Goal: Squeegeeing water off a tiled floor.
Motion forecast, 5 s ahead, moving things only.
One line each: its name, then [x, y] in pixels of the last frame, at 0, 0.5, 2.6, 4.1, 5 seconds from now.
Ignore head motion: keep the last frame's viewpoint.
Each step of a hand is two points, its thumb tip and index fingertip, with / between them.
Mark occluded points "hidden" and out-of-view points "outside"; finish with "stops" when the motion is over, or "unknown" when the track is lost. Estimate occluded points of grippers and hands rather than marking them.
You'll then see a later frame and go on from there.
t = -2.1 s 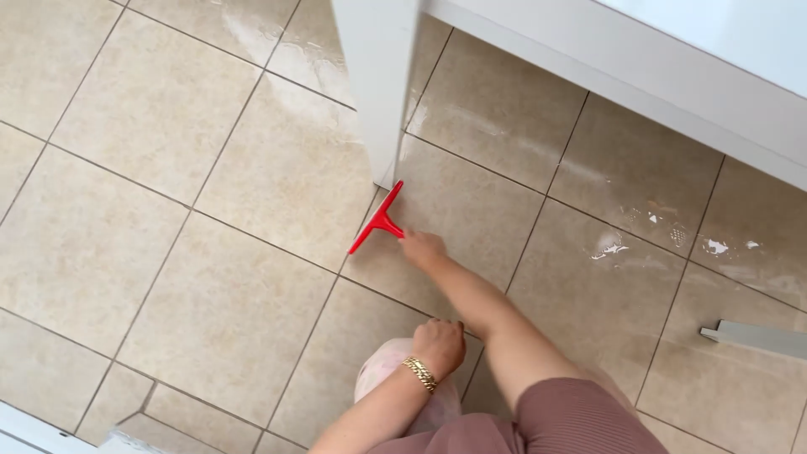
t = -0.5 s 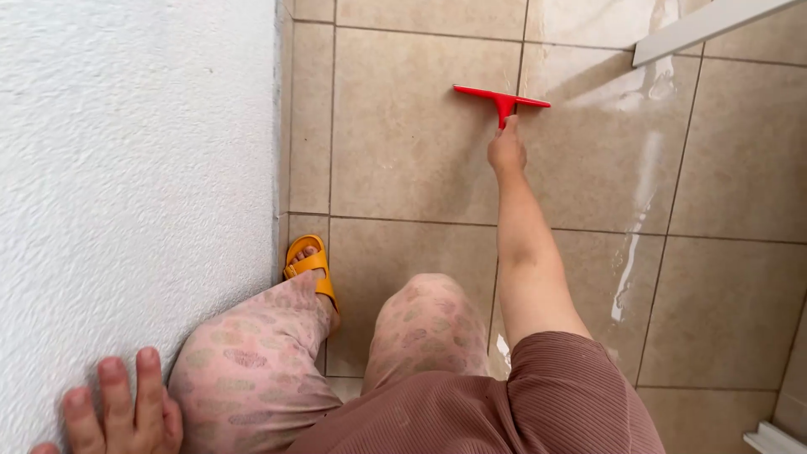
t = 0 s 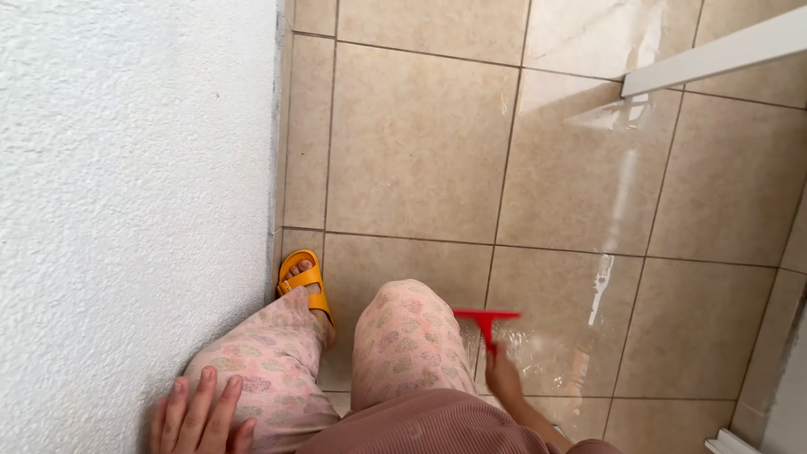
red squeegee: [485, 322] [502, 46] [419, 232] [335, 349] [419, 378]
right hand: [489, 342]/[495, 334] [493, 68]/[499, 66] [446, 261]/[446, 248] [356, 382]/[350, 359] [445, 417]/[435, 395]

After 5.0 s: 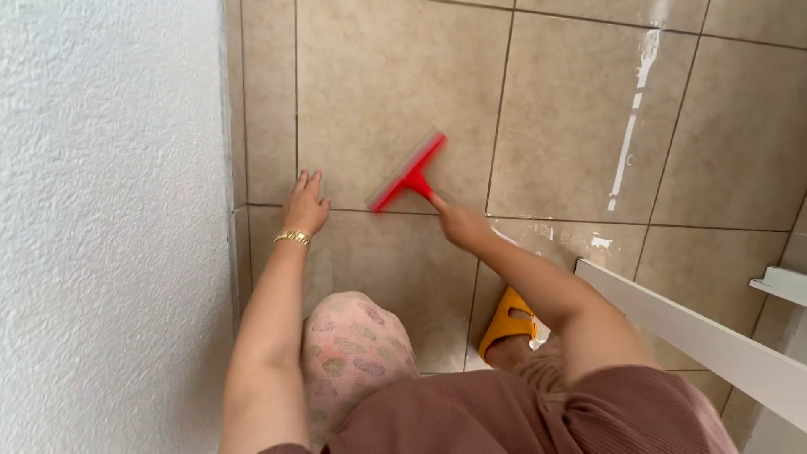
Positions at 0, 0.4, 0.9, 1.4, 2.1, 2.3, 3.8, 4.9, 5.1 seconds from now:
red squeegee: [414, 178] [446, 159] [404, 89] [548, 160] [327, 78] [403, 13] outside [680, 253] [695, 147]
left hand: [328, 202]/[318, 172] [329, 198]/[323, 160] [331, 205]/[324, 162] [330, 197]/[322, 159] [410, 185]/[396, 154] [407, 188]/[392, 156] [445, 106]/[392, 83] [455, 134]/[394, 87] [456, 130]/[395, 82]
right hand: [442, 217]/[431, 197] [473, 200]/[467, 180] [435, 127]/[422, 107] [570, 195]/[565, 182] [376, 87]/[361, 82] [449, 38]/[439, 38] [367, 27]/[348, 13] [700, 273]/[710, 275] [696, 189]/[710, 190]

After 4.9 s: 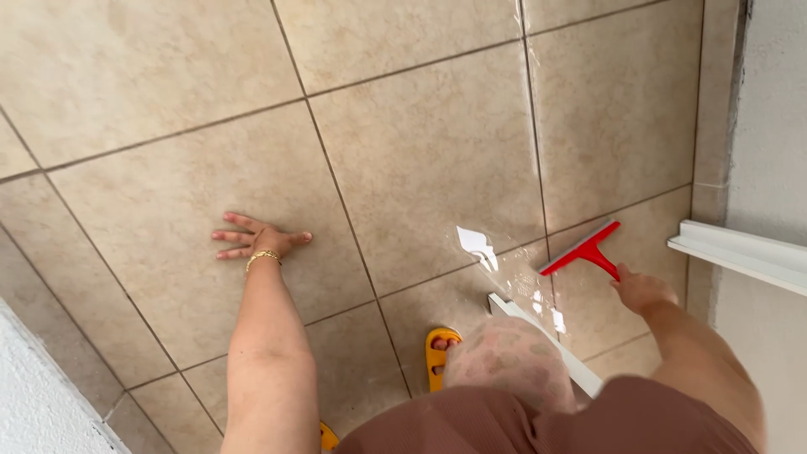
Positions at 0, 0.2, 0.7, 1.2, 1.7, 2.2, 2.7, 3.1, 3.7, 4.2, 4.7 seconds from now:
red squeegee: [586, 251] [566, 150] [549, 184] [428, 322] [401, 276] [426, 363] [473, 358] [490, 384] [570, 402] [545, 317] [610, 384]
left hand: [314, 234]/[226, 216] [313, 230]/[223, 212] [305, 226]/[220, 213] [268, 298]/[231, 269] [269, 313]/[238, 279] [270, 303]/[240, 271] [447, 339]/[451, 302] outside [606, 432]/[577, 421] [579, 435]/[543, 401] outside/[565, 442]
right hand: [607, 271]/[619, 266] [577, 197]/[593, 189] [531, 217]/[551, 197] [417, 353]/[435, 331] [399, 317]/[407, 294] [436, 396]/[436, 368] [483, 389]/[479, 365] [509, 412]/[498, 390] [586, 418]/[571, 399] [561, 335]/[548, 325] [612, 413]/[610, 394]

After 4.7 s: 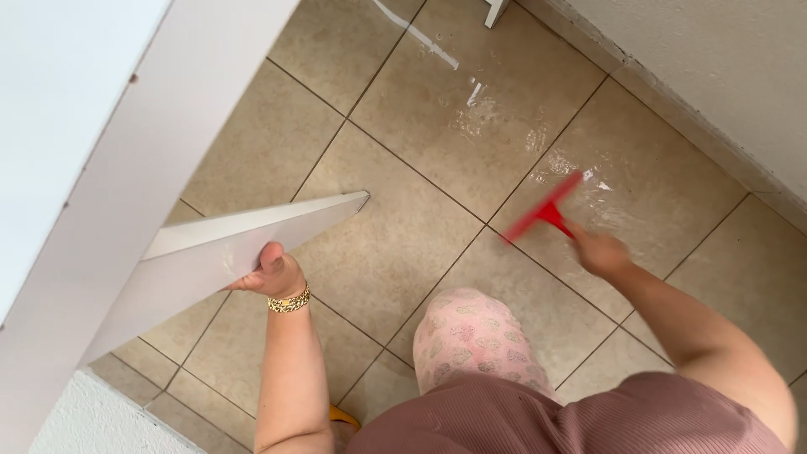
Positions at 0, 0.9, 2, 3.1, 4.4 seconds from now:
red squeegee: [549, 212] [603, 238] [438, 136] [528, 160] outside
white table: [120, 139] [92, 134] [105, 72] [114, 13] outside
left hand: [276, 263]/[197, 261] [359, 201]/[350, 183] [352, 209]/[347, 205] [293, 228]/[291, 225] unknown
right hand: [568, 242]/[561, 222] [622, 263]/[625, 264] [466, 166]/[467, 152] [556, 198]/[557, 190] [446, 18]/[439, 15]

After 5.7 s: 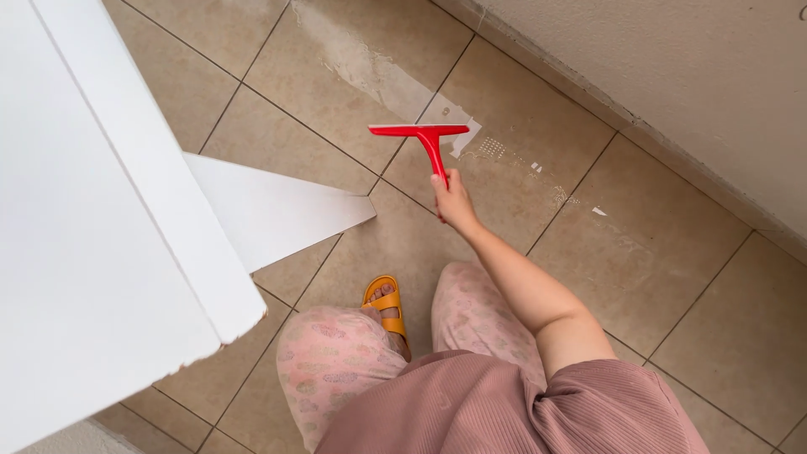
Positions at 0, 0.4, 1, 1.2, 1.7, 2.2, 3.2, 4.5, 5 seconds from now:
red squeegee: [427, 135] [381, 147] [546, 195] [445, 113] [362, 91] [575, 164] [486, 88] [475, 68] [597, 174]
right hand: [431, 175]/[435, 180] [403, 162]/[405, 162] [561, 215]/[565, 210] [465, 134]/[468, 123] [379, 94]/[397, 109] [603, 182]/[597, 172] [513, 95]/[531, 117] [471, 101]/[473, 91] [610, 199]/[608, 193]

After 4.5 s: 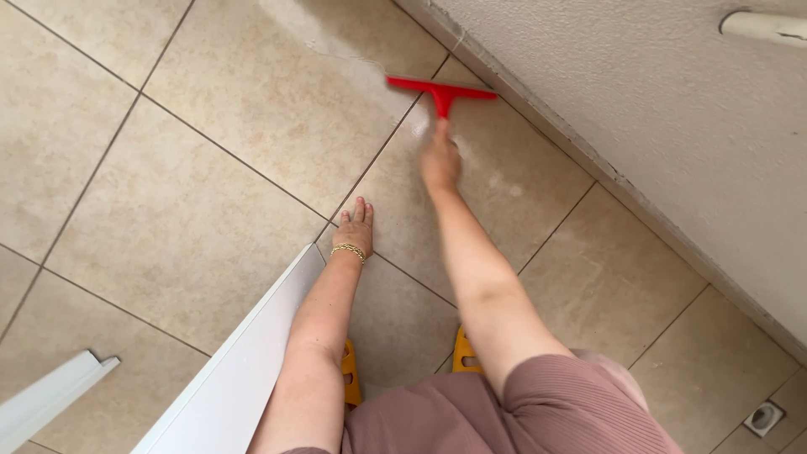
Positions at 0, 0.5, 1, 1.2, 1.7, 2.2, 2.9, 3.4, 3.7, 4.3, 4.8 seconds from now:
red squeegee: [443, 95] [568, 227] [449, 139] [564, 211] [515, 203] [449, 166] [603, 323] [624, 417] outside outside outside
left hand: [360, 234]/[368, 204] [368, 232]/[373, 201] [364, 236]/[372, 204] [362, 234]/[371, 202] [364, 232]/[371, 201] [370, 231]/[375, 207] [427, 293]/[439, 273] outside outside outside outside
right hand: [436, 134]/[440, 120] [578, 259]/[577, 248] [473, 157]/[478, 163] [594, 248]/[586, 234] [547, 243]/[543, 225] [475, 190]/[480, 194] [606, 334]/[607, 325] outside/[639, 450] outside outside outside

